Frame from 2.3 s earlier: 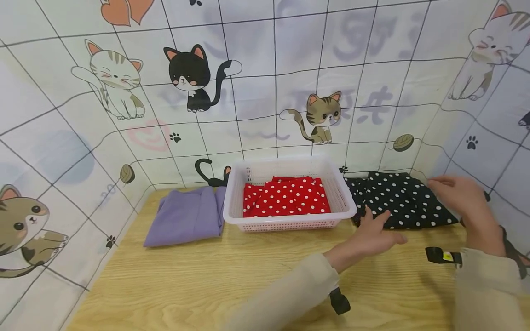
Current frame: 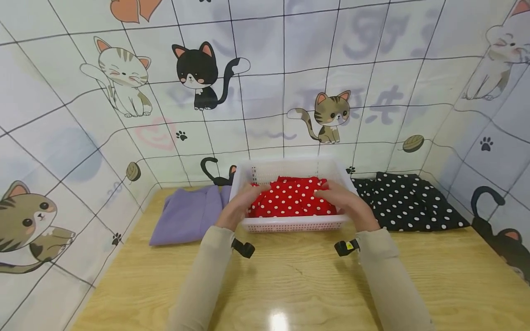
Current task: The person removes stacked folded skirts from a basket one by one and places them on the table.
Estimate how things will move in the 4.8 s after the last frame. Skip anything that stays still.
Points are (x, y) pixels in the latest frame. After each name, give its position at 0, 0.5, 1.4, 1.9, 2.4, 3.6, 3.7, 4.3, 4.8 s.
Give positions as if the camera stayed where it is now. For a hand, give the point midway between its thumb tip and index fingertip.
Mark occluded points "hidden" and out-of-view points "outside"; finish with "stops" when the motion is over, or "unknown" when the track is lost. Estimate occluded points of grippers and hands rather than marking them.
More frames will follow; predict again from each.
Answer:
red polka-dot folded skirt: (291, 198) (291, 198) (291, 197) (291, 197) (291, 196) (290, 183) stops
left hand: (269, 188) (272, 192) (265, 190) (271, 195) (274, 191) (270, 183) (268, 182) (266, 180) (261, 176)
right hand: (321, 193) (323, 191) (320, 196) (311, 190) (315, 184) (321, 170) (320, 170) (320, 169) (324, 172)

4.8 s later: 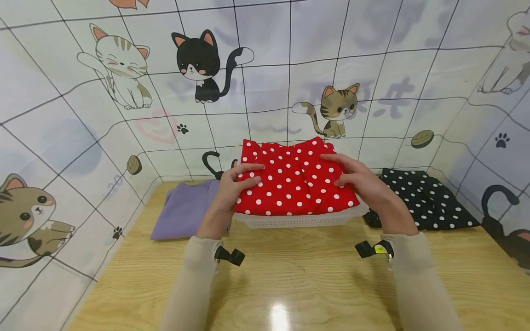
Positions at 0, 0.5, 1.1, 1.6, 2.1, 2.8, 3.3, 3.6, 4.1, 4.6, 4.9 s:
red polka-dot folded skirt: (295, 179) (301, 187) (306, 220) (310, 242) (308, 251) (310, 262) (310, 272) (309, 279) (307, 284) stops
left hand: (264, 172) (268, 177) (269, 210) (271, 232) (272, 241) (275, 249) (275, 252) (275, 259) (276, 267) stops
right hand: (329, 169) (340, 177) (346, 208) (354, 229) (353, 237) (351, 244) (355, 258) (361, 267) (356, 274) (352, 271) (350, 272)

